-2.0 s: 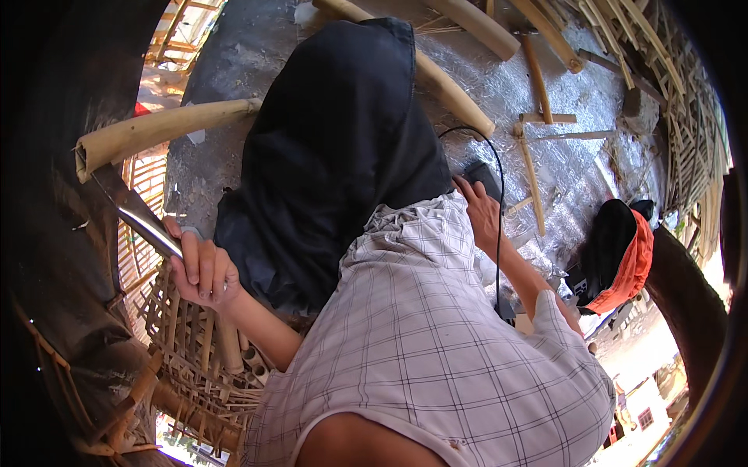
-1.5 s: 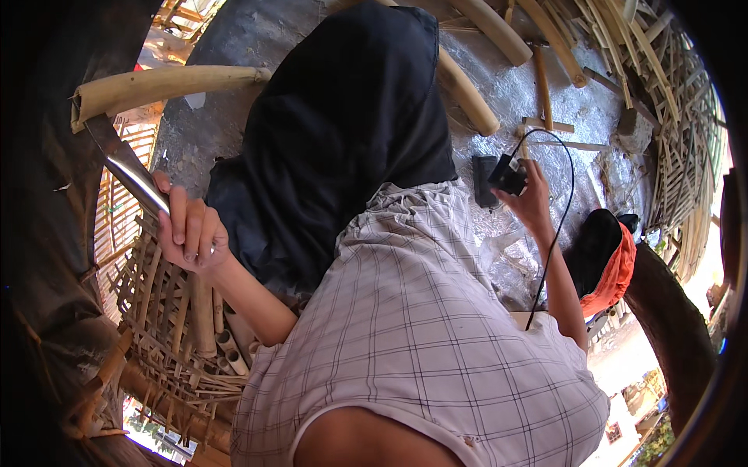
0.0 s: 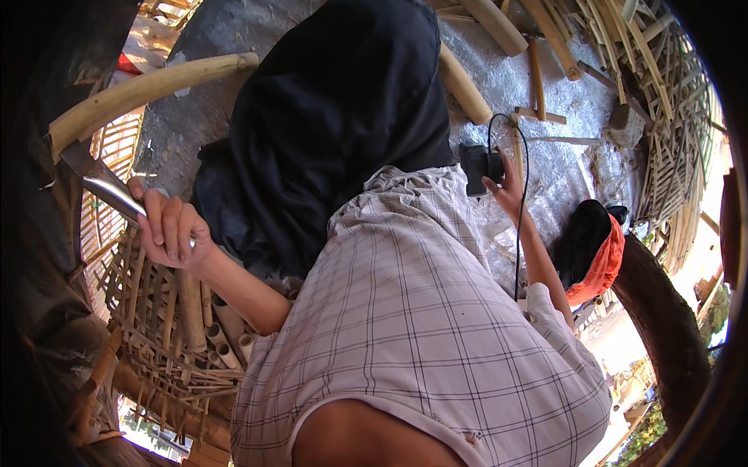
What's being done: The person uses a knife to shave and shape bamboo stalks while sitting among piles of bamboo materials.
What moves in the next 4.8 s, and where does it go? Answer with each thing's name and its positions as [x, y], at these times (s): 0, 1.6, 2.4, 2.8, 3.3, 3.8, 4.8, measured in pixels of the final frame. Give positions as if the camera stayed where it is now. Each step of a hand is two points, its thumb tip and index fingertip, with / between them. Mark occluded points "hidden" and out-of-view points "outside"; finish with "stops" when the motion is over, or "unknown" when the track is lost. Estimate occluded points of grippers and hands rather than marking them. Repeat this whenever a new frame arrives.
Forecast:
metal-handled knife: [107, 187] [121, 190] [142, 153] [144, 142] [164, 123] [179, 106] [178, 118]
split hollow bamboo tube: [146, 88] [95, 121] [80, 90] [109, 95] [123, 73] [120, 44] [124, 66]
bamboo stick mallet: [452, 72] [439, 31] [55, 161] hidden hidden [75, 124] [116, 124]
small black device with cable: [491, 167] [471, 179] stops
left hand: [138, 217]/[136, 198] [150, 221]/[156, 210] [167, 163]/[175, 158] [169, 156]/[177, 152] [188, 138]/[190, 136] [207, 125]/[205, 121] [202, 127]/[201, 130]
right hand: [482, 179]/[497, 147] [465, 65]/[473, 59] outside outside outside outside [346, 40]/outside

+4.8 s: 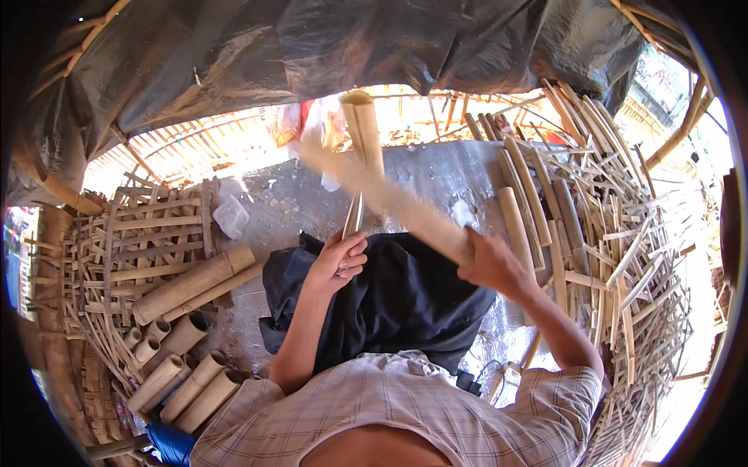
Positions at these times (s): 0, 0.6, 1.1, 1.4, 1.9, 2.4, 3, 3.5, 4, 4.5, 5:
metal-handled knife: [354, 214] [349, 229] [350, 208] [347, 219] [357, 244] [361, 252] [360, 252] [362, 253] [358, 249] [352, 244] [351, 248]
split hollow bamboo tube: [367, 149] [348, 149] [357, 124] [353, 140] [374, 171] [380, 177] [382, 170] [385, 180] [382, 172] [372, 169] [376, 175]
bamboo stick mallet: [397, 204] [392, 234] [389, 215] [384, 219] [379, 220] [375, 223] [370, 215] [381, 227] [388, 224] [385, 228] [388, 237]
left hand: [360, 236]/[356, 235] [363, 244]/[357, 245] [362, 232]/[358, 226] [360, 240]/[352, 239] [370, 264]/[359, 265] [374, 272]/[363, 273] [373, 270]/[365, 268] [374, 273]/[364, 274] [369, 268]/[360, 269] [364, 267]/[353, 266] [361, 270]/[350, 270]
right hand: [465, 268]/[468, 234] [439, 302]/[446, 277] [420, 299]/[432, 284] [431, 299]/[443, 282] [447, 293]/[455, 267] [452, 295]/[461, 268] [433, 292]/[441, 270] [437, 294]/[447, 274] [438, 288]/[449, 266] [434, 294]/[444, 274] [430, 304]/[438, 278]

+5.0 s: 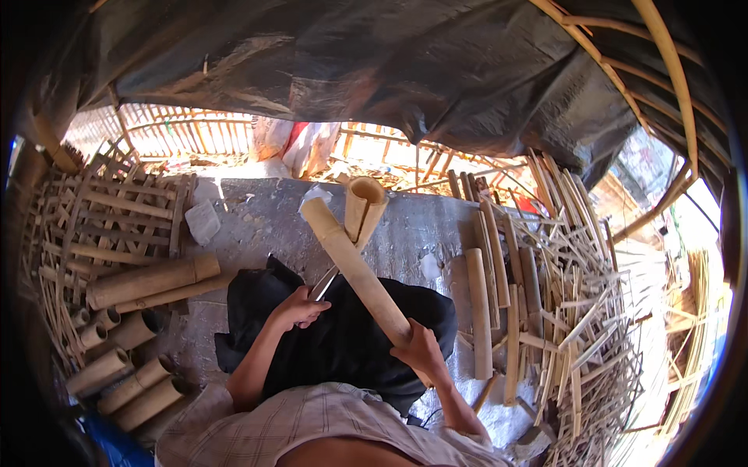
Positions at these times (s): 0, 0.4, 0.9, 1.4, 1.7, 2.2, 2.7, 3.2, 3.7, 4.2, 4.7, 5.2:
metal-handled knife: [324, 284] [320, 278] [326, 276] [333, 275] [335, 273] [337, 270] [334, 263] [345, 267] [352, 275] [347, 272] [351, 271] [342, 275]
split hollow bamboo tube: [362, 217] [348, 208] [359, 206] [371, 203] [374, 195] [365, 179] [349, 168] [375, 181] [398, 187] [379, 183] [392, 187] [377, 185]
bamboo stick mallet: [362, 280] [359, 276] [364, 275] [371, 269] [358, 238] [364, 242] [370, 238] [378, 236] [390, 232] [377, 238] [383, 240] [369, 294]
left hand: [330, 307]/[318, 304] [329, 301]/[316, 301] [334, 298]/[324, 294] [340, 297]/[330, 296] [341, 294]/[334, 291] [344, 291]/[336, 290] [343, 286]/[332, 286] [350, 292]/[339, 293] [359, 299]/[347, 297] [354, 295]/[343, 295] [357, 296]/[348, 294] [351, 289]/[345, 287]
right hand: [393, 350]/[403, 327] [393, 345]/[404, 324] [396, 341]/[405, 319] [401, 337]/[412, 316] [403, 326]/[415, 304] [399, 325]/[412, 307] [407, 320]/[417, 298] [408, 322]/[420, 299] [413, 320]/[424, 297] [407, 317]/[416, 294] [410, 320]/[417, 294] [378, 362]/[371, 349]

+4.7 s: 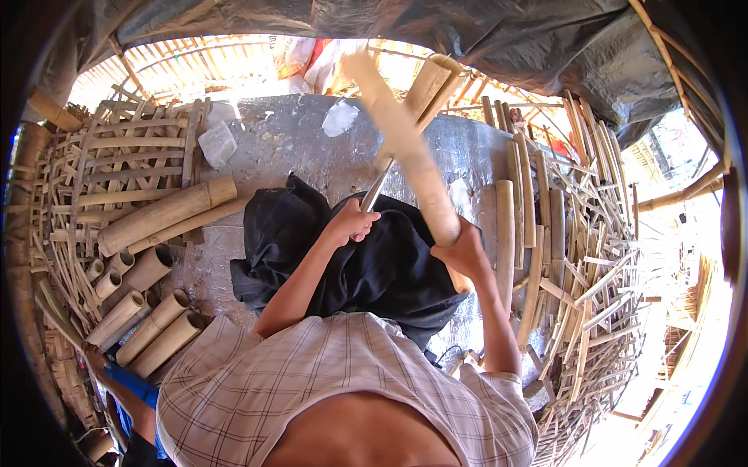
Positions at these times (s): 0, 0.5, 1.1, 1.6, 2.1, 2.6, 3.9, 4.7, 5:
metal-handled knife: [375, 189] [365, 193] [328, 186] [336, 187] [337, 169] [330, 173] stops
split hollow bamboo tube: [423, 103] [407, 99] [330, 88] [352, 86] [347, 111] [339, 116] [323, 107] [331, 106] [333, 82]
bamboo stick mallet: [411, 158] [394, 215] [365, 237] [372, 224] [396, 135] [371, 121] [346, 71] [355, 97] [354, 146]
left hand: [380, 216]/[371, 214] [374, 209]/[368, 206] [342, 186]/[342, 182] [349, 195]/[347, 192] [343, 194]/[337, 191] [338, 196]/[331, 197] [337, 201]/[330, 195] stops
right hand: [436, 246]/[445, 219] [399, 290]/[393, 275] [385, 325]/[381, 299] [396, 311]/[406, 284] [418, 250]/[432, 232] [430, 231]/[443, 208] [437, 164]/[445, 141] [415, 189]/[423, 165] [430, 190]/[426, 172]

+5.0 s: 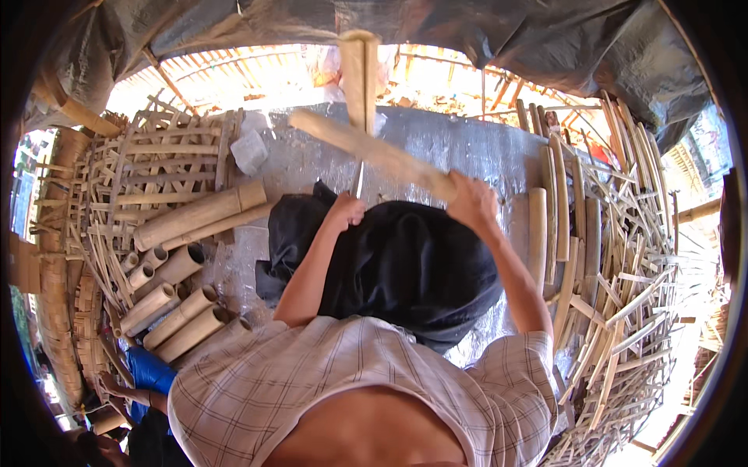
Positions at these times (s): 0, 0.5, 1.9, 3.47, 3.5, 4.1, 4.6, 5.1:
metal-handled knife: [358, 180] [357, 186] [365, 181] [363, 179] [363, 179] [363, 180] [341, 183] [366, 186]
split hollow bamboo tube: [361, 91] [377, 101] [382, 95] [357, 82] [358, 79] [373, 83] [358, 81] [446, 115]
bamboo stick mallet: [380, 155] [376, 165] [379, 159] [366, 123] [364, 108] [379, 155] [354, 158] [396, 102]
left hand: [364, 209]/[361, 203] [362, 210]/[358, 208] [375, 197]/[368, 201] [375, 201]/[370, 201] [376, 201]/[371, 201] [373, 199]/[369, 198] [346, 205]/[343, 207] [370, 211]/[369, 214]
right hand: [457, 201]/[453, 182] [433, 222]/[433, 199] [433, 207]/[435, 190] [437, 180]/[438, 162] [438, 174]/[440, 154] [438, 202]/[441, 183] [409, 204]/[411, 190] [448, 177]/[453, 158]

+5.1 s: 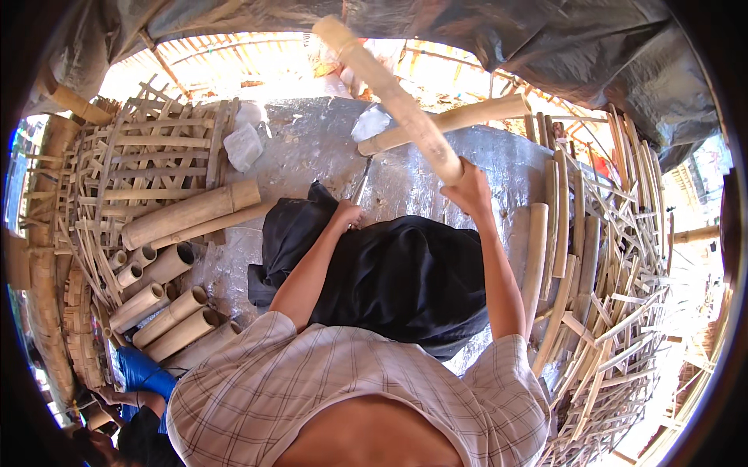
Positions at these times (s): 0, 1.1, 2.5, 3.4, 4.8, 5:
metal-handled knife: [360, 187] [332, 184] [345, 149] [291, 143] [259, 152] [263, 147]
split hollow bamboo tube: [450, 120] [450, 120] [391, 181] [389, 187] [364, 184] [364, 191]
bamboo stick mallet: [397, 103] [439, 159] [421, 190] [461, 162] [463, 187] [463, 187]
left hand: [363, 212]/[362, 216] [352, 194]/[341, 199] [359, 150]/[354, 153] [313, 144]/[307, 145] [267, 155]/[262, 156] [274, 159]/[272, 159]
right hand: [448, 186]/[455, 166] [439, 214]/[449, 213] [455, 253]/[466, 239] [463, 225]/[476, 215] [432, 206]/[439, 198] [432, 202]/[441, 199]

